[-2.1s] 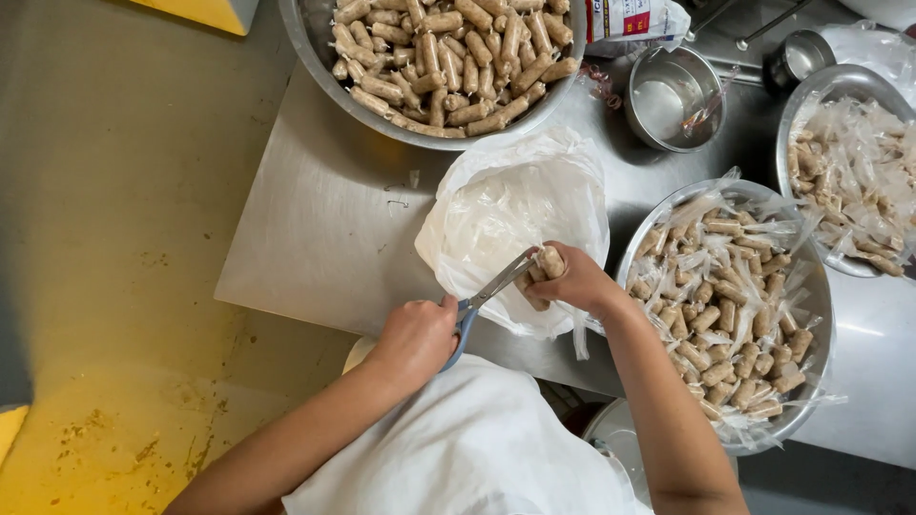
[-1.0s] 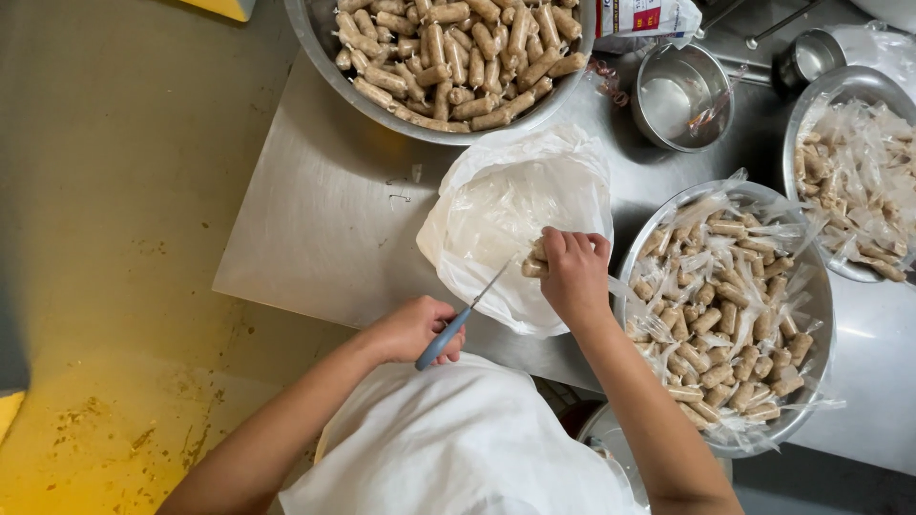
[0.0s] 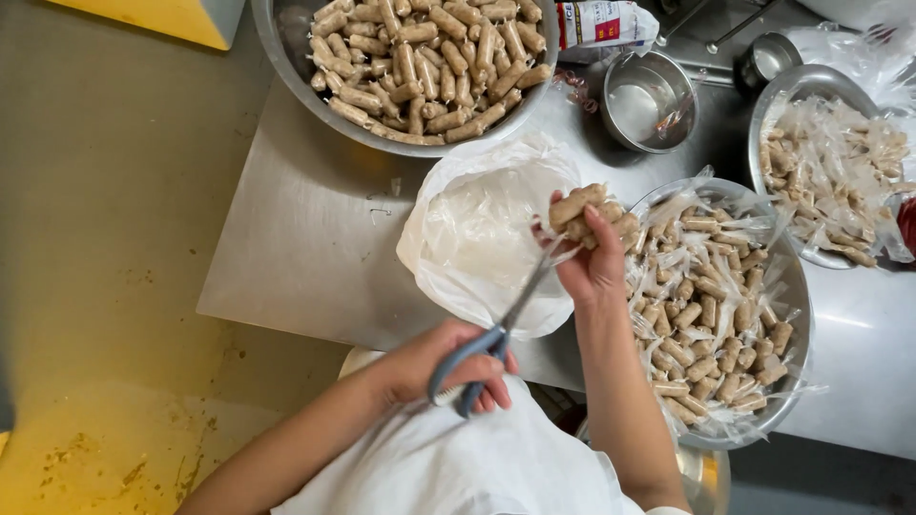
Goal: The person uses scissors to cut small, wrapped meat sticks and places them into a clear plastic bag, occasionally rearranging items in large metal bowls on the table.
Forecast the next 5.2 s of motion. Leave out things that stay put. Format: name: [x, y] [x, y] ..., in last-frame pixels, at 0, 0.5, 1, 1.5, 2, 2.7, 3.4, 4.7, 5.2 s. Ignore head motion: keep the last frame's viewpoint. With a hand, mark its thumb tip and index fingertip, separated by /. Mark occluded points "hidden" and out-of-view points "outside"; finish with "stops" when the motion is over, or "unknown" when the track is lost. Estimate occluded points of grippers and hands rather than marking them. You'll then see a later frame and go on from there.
blue-handled scissors: [497, 335] [505, 330] [507, 332] [508, 326] [495, 321] [390, 303] [399, 204] [455, 150] [431, 112]
white plastic bag of wrapper trimmings: [490, 236] [490, 236] [490, 236] [490, 236] [490, 236] [490, 236] [490, 236] [507, 274] [502, 255]
bunch of wrapped meat sticks: [590, 216] [588, 224] [585, 233] [585, 245] [576, 247] [457, 26] hidden hidden hidden
left hand: [508, 370]/[511, 373] [518, 357]/[515, 365] [519, 357]/[519, 369] [523, 349]/[526, 360] [512, 347]/[513, 355] [406, 318]/[412, 330] [407, 245]/[412, 195] [460, 188]/[463, 173] [444, 143]/[430, 105]
right hand: [585, 210]/[576, 197] [592, 214]/[583, 196] [583, 223]/[589, 209] [593, 233]/[588, 225] [571, 237]/[586, 227] [455, 42]/[452, 63] [501, 252]/[504, 234] [526, 241]/[526, 241] [582, 241]/[585, 233]

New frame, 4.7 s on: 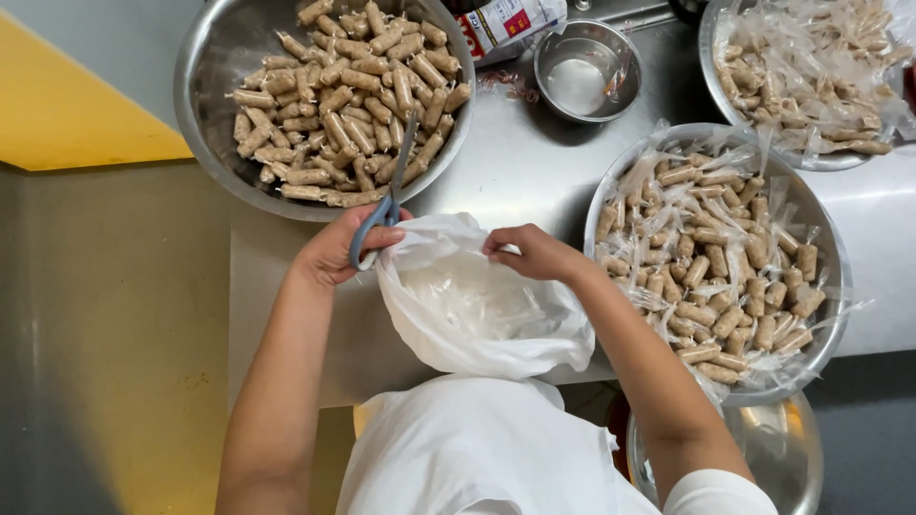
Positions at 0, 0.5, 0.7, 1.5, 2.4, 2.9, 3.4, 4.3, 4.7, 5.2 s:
blue-handled scissors: [388, 202] [353, 176] [495, 236] [463, 257] [496, 306] [527, 306] [538, 311] [465, 357] [452, 354] [457, 358]
white plastic bag of wrapper trimmings: [481, 298] [468, 283] [470, 282] [460, 265] stops
bunch of wrapped meat sticks: hidden hidden hidden [688, 280] [784, 209] [780, 237] [820, 214] [532, 274] [525, 270] [515, 265]
left hand: [404, 235]/[405, 218] [376, 198]/[350, 169] [466, 261]/[487, 224] [464, 287]/[470, 245] [499, 323]/[500, 291] [519, 322]/[529, 289] [544, 333]/[541, 300] [469, 391]/[464, 394] [457, 392]/[451, 394] [465, 390]/[463, 394]
right hand: [490, 259]/[491, 259] [541, 243]/[541, 234] [455, 347]/[449, 338] [664, 291]/[667, 293] [763, 226]/[766, 201] [768, 251]/[790, 233] [791, 214]/[826, 211] [537, 303]/[525, 261] [539, 286]/[525, 256] [524, 255]/[517, 243]

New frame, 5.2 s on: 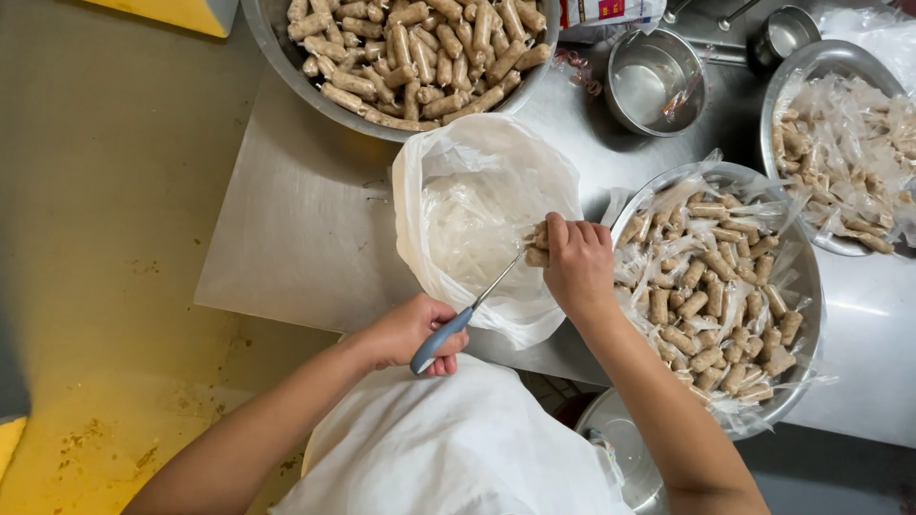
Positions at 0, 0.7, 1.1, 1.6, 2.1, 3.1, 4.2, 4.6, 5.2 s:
blue-handled scissors: [467, 313] [462, 306] [454, 296] [515, 322] [503, 321] [503, 313] [474, 304] [469, 308] [542, 318]
bunch of wrapped meat sticks: [541, 245] [533, 247] [567, 232] [601, 209] [592, 221] [585, 230] [588, 193] hidden hidden
left hand: [466, 345]/[461, 349] [465, 335]/[462, 337] [465, 321]/[462, 324] [527, 355]/[526, 356] [514, 348]/[512, 357] [512, 339]/[512, 348] [487, 328]/[488, 338] [479, 330]/[483, 341] [554, 340]/[550, 348]
right hand: [552, 237]/[552, 223] [543, 239]/[542, 222] [552, 241]/[564, 209] [598, 201]/[592, 181] [590, 211]/[582, 195] [583, 219]/[581, 213] [588, 176]/[589, 169] [706, 253]/[704, 255] [681, 265]/[699, 264]

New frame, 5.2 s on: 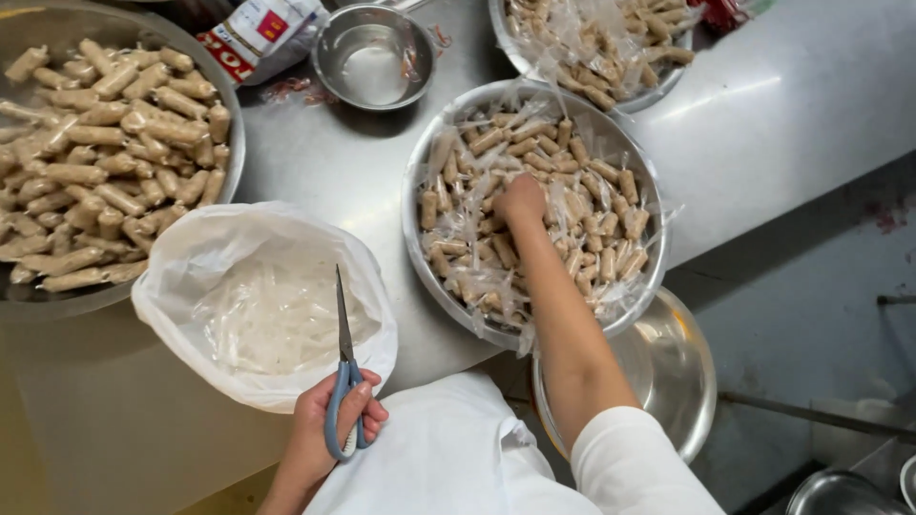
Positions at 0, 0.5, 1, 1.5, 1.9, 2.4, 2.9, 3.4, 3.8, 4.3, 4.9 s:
blue-handled scissors: [348, 368] [387, 350] [378, 343] [391, 332] [359, 348] [304, 403] [287, 419] [277, 426] [280, 426] [277, 430] [261, 452]
bunch of wrapped meat sticks: [504, 205] [567, 206] [624, 137] [582, 132] [408, 231] [333, 305] [317, 322] [315, 331] [308, 336] [300, 334] [252, 276]
left hand: [369, 381]/[379, 386] [407, 364]/[415, 367] [399, 354]/[407, 355] [413, 347]/[415, 344] [372, 387]/[361, 375] [320, 437]/[316, 441] [299, 459]/[296, 454] [294, 469]/[289, 471] [296, 466]/[295, 466] [288, 478]/[286, 476] [282, 487]/[302, 473]
right hand: [500, 202]/[516, 188] [558, 223]/[570, 206] [610, 156]/[616, 127] [560, 147]/[576, 126] [413, 267]/[391, 221] [344, 325]/[315, 285] [323, 342]/[301, 295] [323, 358]/[300, 311] [322, 366]/[298, 315] [318, 365]/[301, 333] [232, 258]/[248, 267]

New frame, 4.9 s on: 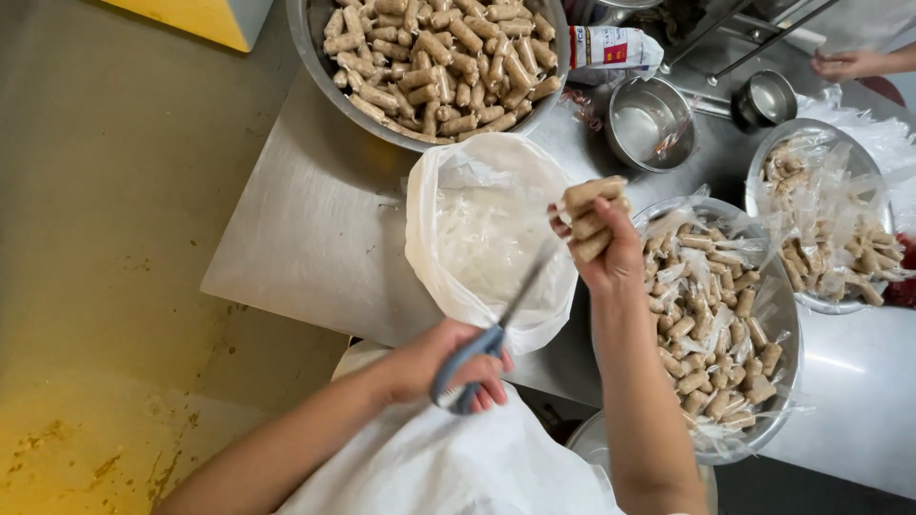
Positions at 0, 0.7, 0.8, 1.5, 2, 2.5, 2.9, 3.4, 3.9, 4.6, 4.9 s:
blue-handled scissors: [495, 333] [504, 324] [506, 321] [499, 319] [504, 317] [503, 306] [478, 289] [429, 257] [430, 235] [437, 152] [476, 165]
white plastic bag of wrapper trimmings: [491, 239] [491, 239] [491, 239] [491, 239] [491, 239] [491, 239] [491, 239] [499, 254] [495, 249] [495, 249] [494, 258]
bunch of wrapped meat sticks: [591, 216] [586, 223] [580, 227] [578, 241] [578, 249] [573, 251] [567, 155] hidden hidden hidden hidden
left hand: [506, 369]/[506, 370] [516, 353]/[511, 356] [518, 348]/[513, 353] [515, 344]/[507, 351] [515, 345]/[516, 347] [514, 335]/[513, 336] [493, 306]/[491, 317] [440, 278]/[437, 292] [439, 255]/[435, 263] [451, 165]/[426, 118] [471, 195]/[477, 163]
right hand: [595, 196]/[593, 208] [597, 207]/[592, 211] [590, 212]/[590, 216] [586, 219]/[583, 223] [583, 233]/[580, 236] [577, 237]/[579, 244] [593, 130]/[592, 128] [509, 170]/[499, 183] [448, 130]/[445, 131] [509, 227]/[504, 225] [528, 211]/[520, 202]

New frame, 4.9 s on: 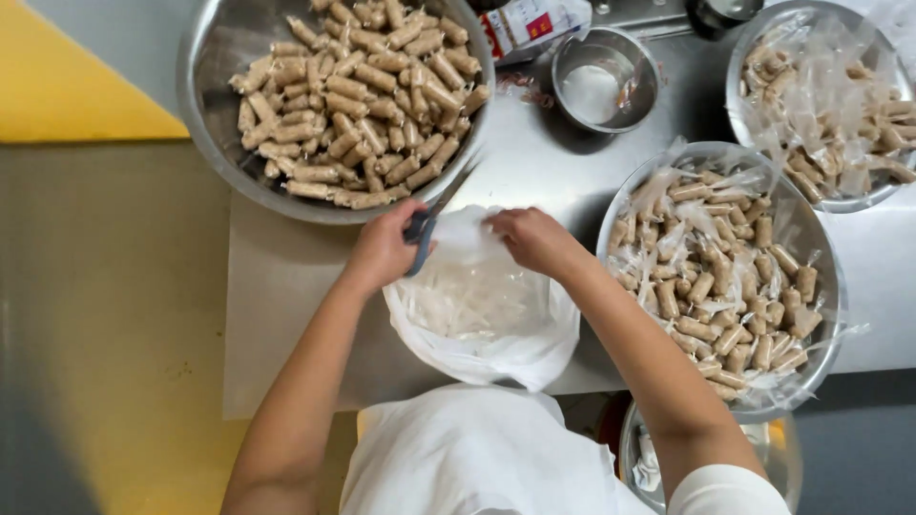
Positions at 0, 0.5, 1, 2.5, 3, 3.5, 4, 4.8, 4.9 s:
blue-handled scissors: [429, 217] [332, 168] [386, 252] [510, 332] [496, 326] [529, 354] [477, 375] [465, 364] [461, 359]
white plastic bag of wrapper trimmings: [482, 298] [454, 271] stops
bunch of wrapped meat sticks: hidden hidden hidden [748, 259] [747, 217] [719, 202] [550, 258] [516, 268] [515, 270]
left hand: [435, 249]/[431, 214] [378, 185]/[335, 153] [419, 271]/[398, 249] [518, 348]/[512, 319] [509, 347]/[496, 315] [555, 391]/[535, 357] [486, 418]/[468, 408] [481, 391]/[487, 399] [478, 385]/[485, 391]
right hand: [500, 239]/[489, 233] [599, 244]/[603, 232] [704, 338]/[696, 320] [742, 280]/[744, 240] [744, 235]/[753, 211] [682, 226]/[691, 197] [541, 296]/[535, 258] [502, 293]/[502, 257] [503, 297]/[503, 261]

